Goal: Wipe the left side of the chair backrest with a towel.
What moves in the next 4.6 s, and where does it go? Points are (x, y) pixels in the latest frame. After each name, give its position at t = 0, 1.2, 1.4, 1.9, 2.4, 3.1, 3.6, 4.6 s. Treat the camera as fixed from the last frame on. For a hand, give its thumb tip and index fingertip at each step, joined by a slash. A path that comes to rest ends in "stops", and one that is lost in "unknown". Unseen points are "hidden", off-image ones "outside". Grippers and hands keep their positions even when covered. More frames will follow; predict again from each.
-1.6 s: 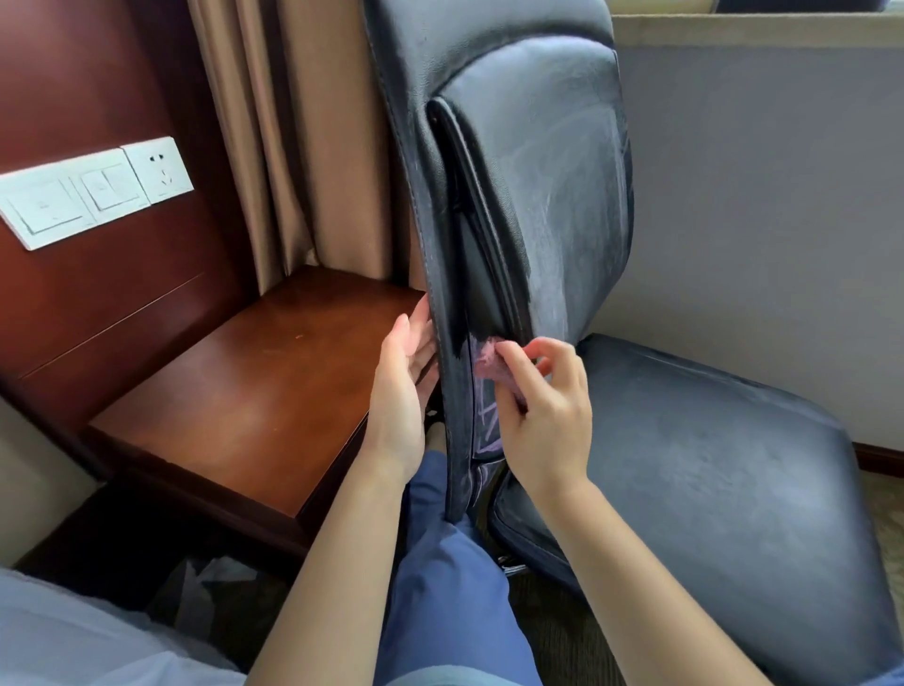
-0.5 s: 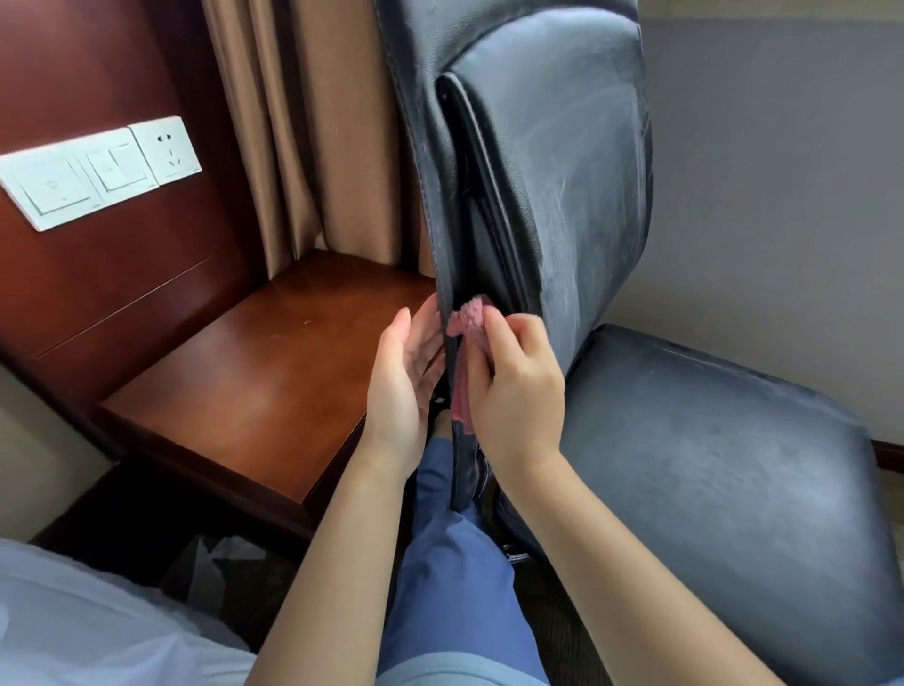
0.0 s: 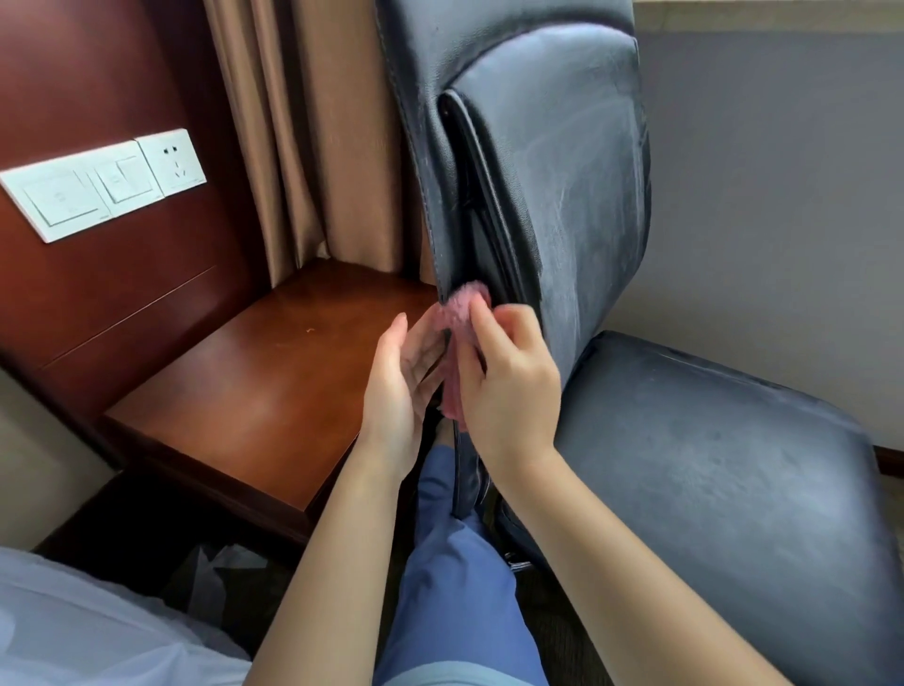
small pink towel: (460, 328) (461, 361) (456, 300) (468, 352) (469, 398) (463, 424) (468, 430) (468, 476)
left hand: (405, 317)/(454, 302) (397, 318)/(455, 312) (395, 320)/(453, 315) (408, 325)/(459, 311) (423, 340)/(462, 321) (424, 358)/(459, 344) (416, 358)/(459, 353) (426, 385)/(462, 379)
right hand: (469, 325)/(468, 304) (467, 381)/(451, 353) (463, 325)/(445, 291) (478, 368)/(471, 330) (472, 387)/(477, 354) (476, 418)/(479, 383) (477, 427)/(477, 387) (473, 471)/(471, 441)

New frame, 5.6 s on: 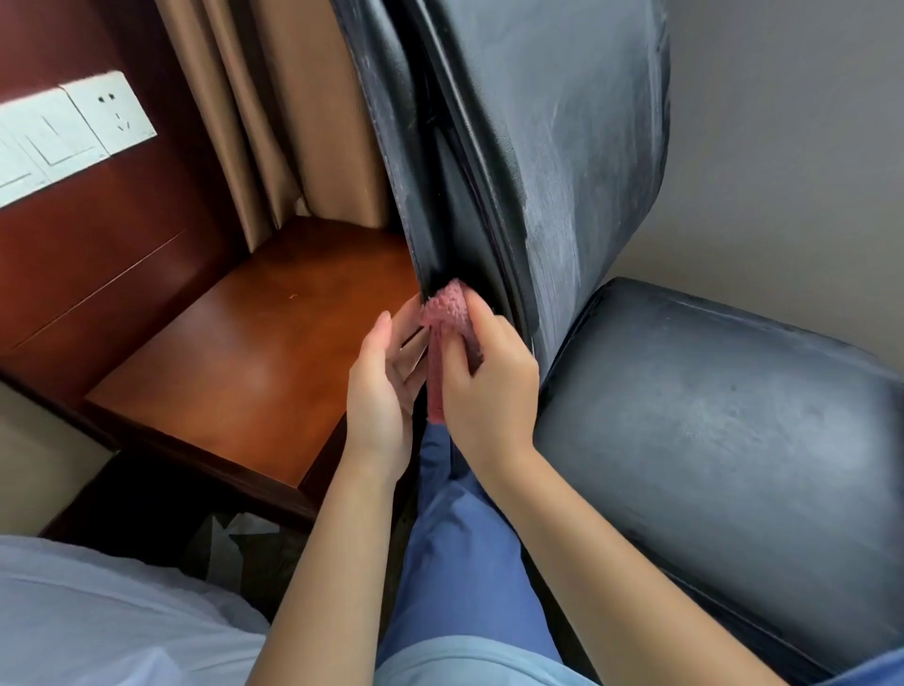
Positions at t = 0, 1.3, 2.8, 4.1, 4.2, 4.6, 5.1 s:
small pink towel: (444, 325) (457, 380) (464, 452) (463, 468) (458, 460) (458, 459) (453, 451)
left hand: (387, 314)/(434, 293) (389, 309)/(436, 290) (425, 377)/(455, 368) (455, 396)/(462, 364) (457, 395)/(464, 365) (455, 383)/(457, 349) (453, 371)/(468, 384)
right hand: (452, 328)/(456, 285) (458, 382)/(459, 347) (471, 447)/(467, 416) (474, 448)/(463, 442) (467, 442)/(451, 441) (464, 417)/(486, 443) (462, 426)/(453, 422)

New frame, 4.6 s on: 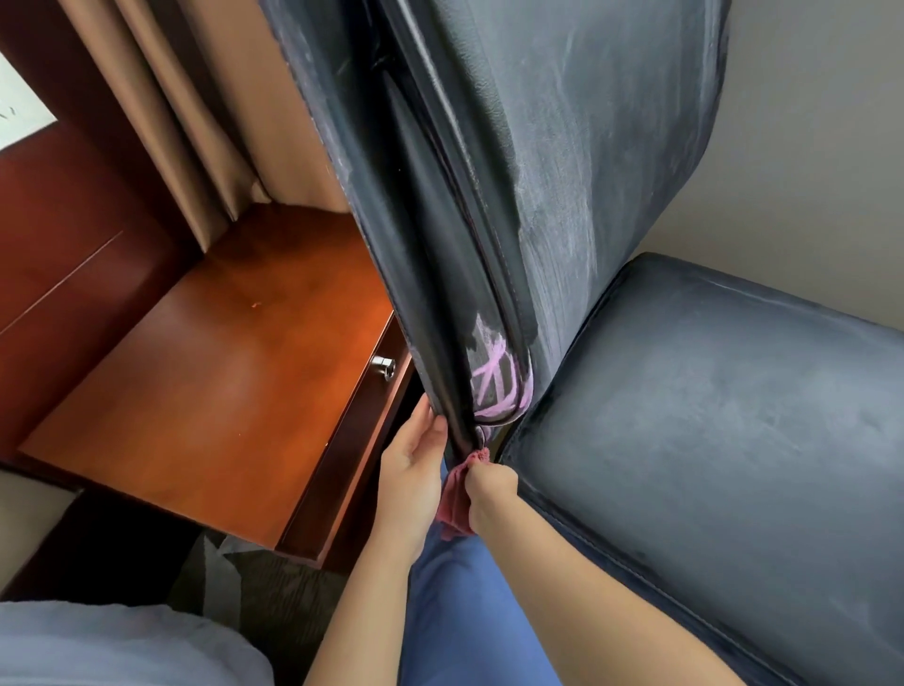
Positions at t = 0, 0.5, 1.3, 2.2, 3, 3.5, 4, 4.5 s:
small pink towel: (459, 491) (454, 484) (443, 462) (462, 468) (456, 474) (469, 456) (452, 479) (461, 449)
left hand: (450, 421)/(450, 382) (446, 409)/(466, 413) (415, 392)/(448, 396) (429, 417)/(454, 411) (444, 421)/(452, 409) (442, 420)/(452, 409) (443, 413)/(459, 407) (439, 410)/(460, 400)
right hand: (463, 444)/(491, 466) (462, 452)/(451, 449) (455, 442)/(447, 445) (475, 450)/(459, 457) (454, 470)/(452, 457) (471, 457)/(473, 430) (462, 465)/(463, 456) (471, 446)/(456, 425)

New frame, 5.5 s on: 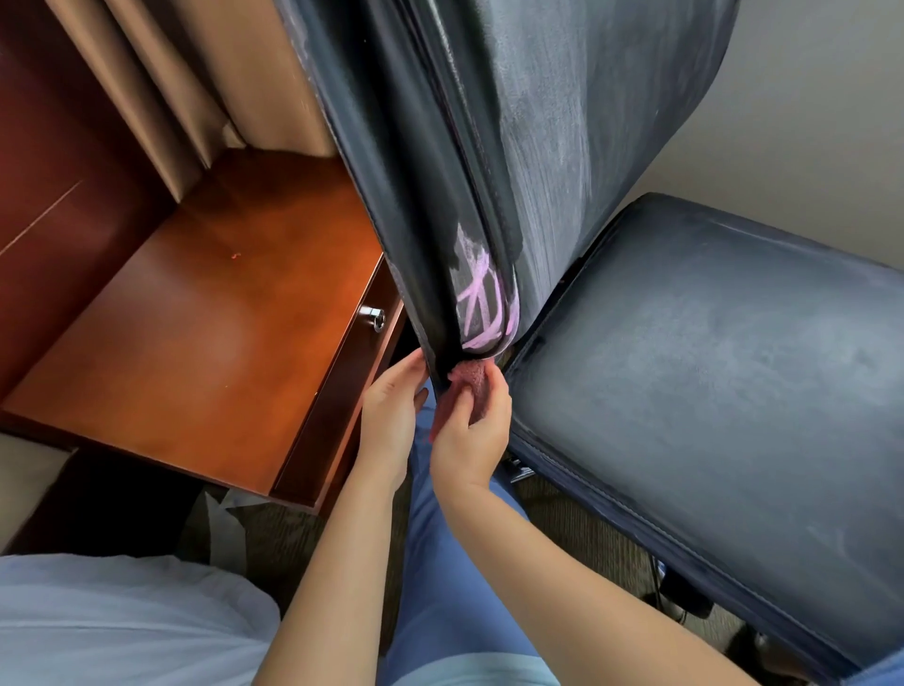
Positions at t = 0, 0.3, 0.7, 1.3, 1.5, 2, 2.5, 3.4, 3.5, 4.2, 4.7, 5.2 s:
small pink towel: (462, 389) (456, 391) (447, 420) (451, 409) (457, 404) (442, 422) (451, 419) (486, 401) (487, 406) (506, 374) (457, 396) (500, 371)
left hand: (427, 358)/(447, 339) (426, 361)/(443, 341) (423, 356)/(436, 344) (426, 356)/(444, 345) (425, 354)/(440, 342) (424, 354)/(439, 345) (425, 357)/(441, 345) (427, 350)/(436, 288) (426, 351)/(433, 287) (423, 330)/(424, 279) (410, 328)/(432, 284) (416, 318)/(438, 275)
right hand: (472, 392)/(487, 359) (465, 386)/(476, 355) (489, 411)/(495, 419) (447, 413)/(451, 401) (448, 416)/(457, 385) (448, 423)/(439, 410) (464, 403)/(466, 379) (496, 362)/(489, 354) (505, 361)/(488, 357) (506, 356)/(509, 351) (457, 356)/(455, 374) (503, 353)/(509, 337)

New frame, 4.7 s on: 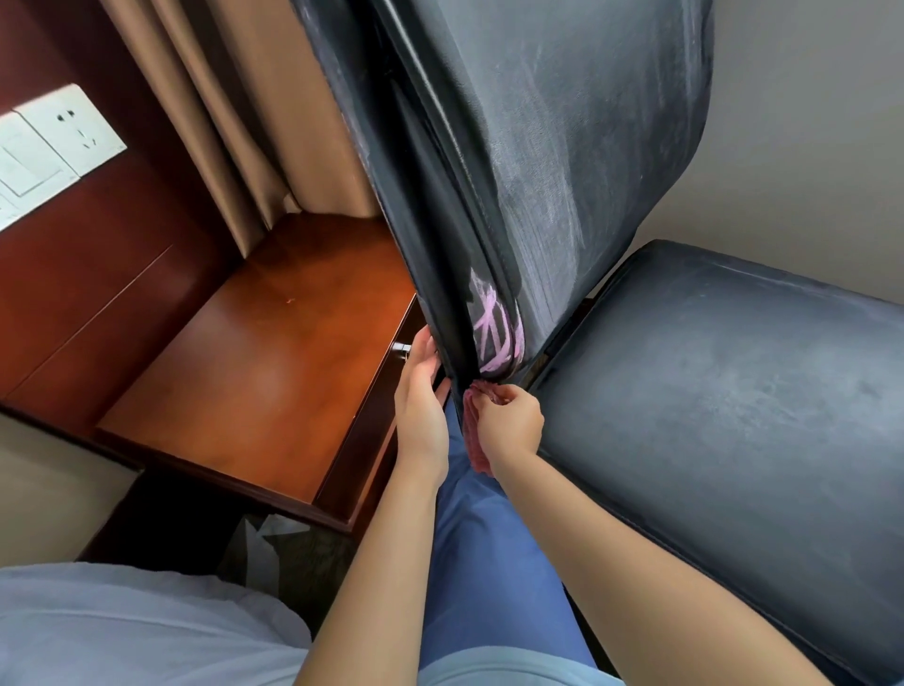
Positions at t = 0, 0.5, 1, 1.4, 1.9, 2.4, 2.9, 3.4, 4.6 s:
small pink towel: (476, 417) (512, 392) (536, 334) (535, 326) (527, 347) (506, 396) (502, 405) (495, 409) (469, 422)
left hand: (435, 353)/(453, 317) (440, 345)/(457, 310) (446, 340)/(463, 309) (451, 335)/(466, 306) (449, 338)/(468, 305) (438, 347)/(459, 312) (439, 357)/(456, 324) (435, 365)/(448, 332) (432, 360)/(448, 331)
right hand: (477, 382)/(475, 398) (514, 376)/(519, 363) (531, 331)/(527, 313) (521, 319)/(535, 294) (520, 349)/(526, 323) (506, 388)/(511, 373) (502, 395)/(507, 383) (497, 387)/(503, 376) (477, 414)/(467, 415)

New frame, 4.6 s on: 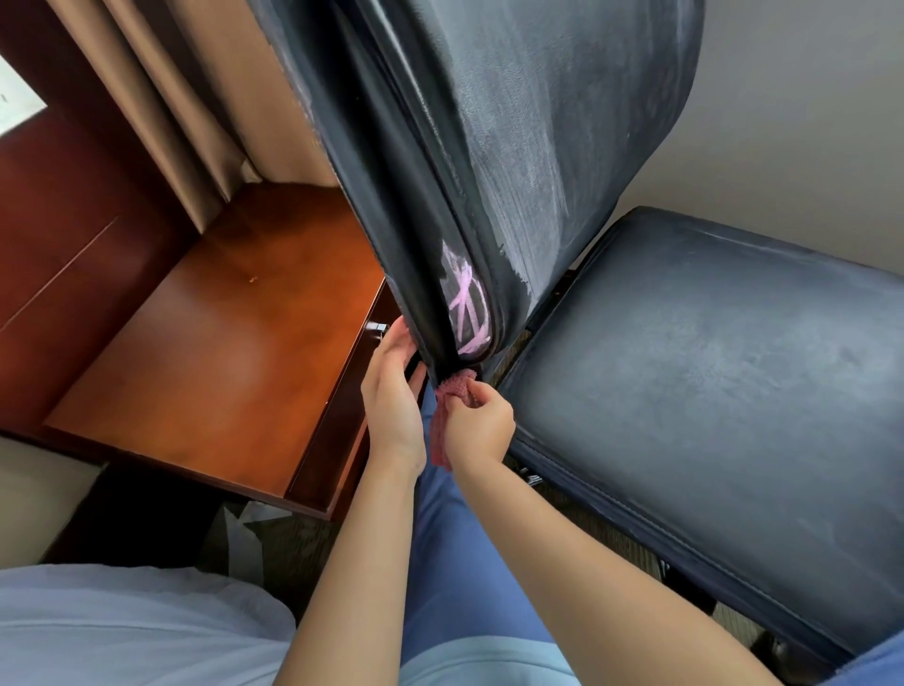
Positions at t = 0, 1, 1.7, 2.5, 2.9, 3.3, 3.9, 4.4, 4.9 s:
small pink towel: (448, 405) (485, 361) (437, 324) (486, 301) (458, 301) (451, 296) (478, 323) (485, 333) (486, 336)
left hand: (404, 342)/(420, 310) (416, 325)/(423, 299) (379, 306)/(394, 265) (380, 315)/(400, 273) (370, 319)/(404, 281) (379, 321)/(405, 285) (379, 315)/(403, 280) stops
right hand: (456, 396)/(446, 398) (471, 355)/(457, 338) (468, 333)/(447, 304) (502, 297)/(498, 271) (477, 299)/(472, 274) (469, 291)/(466, 269) (504, 323)/(488, 307) (506, 338)/(490, 310) (501, 345)/(485, 315)

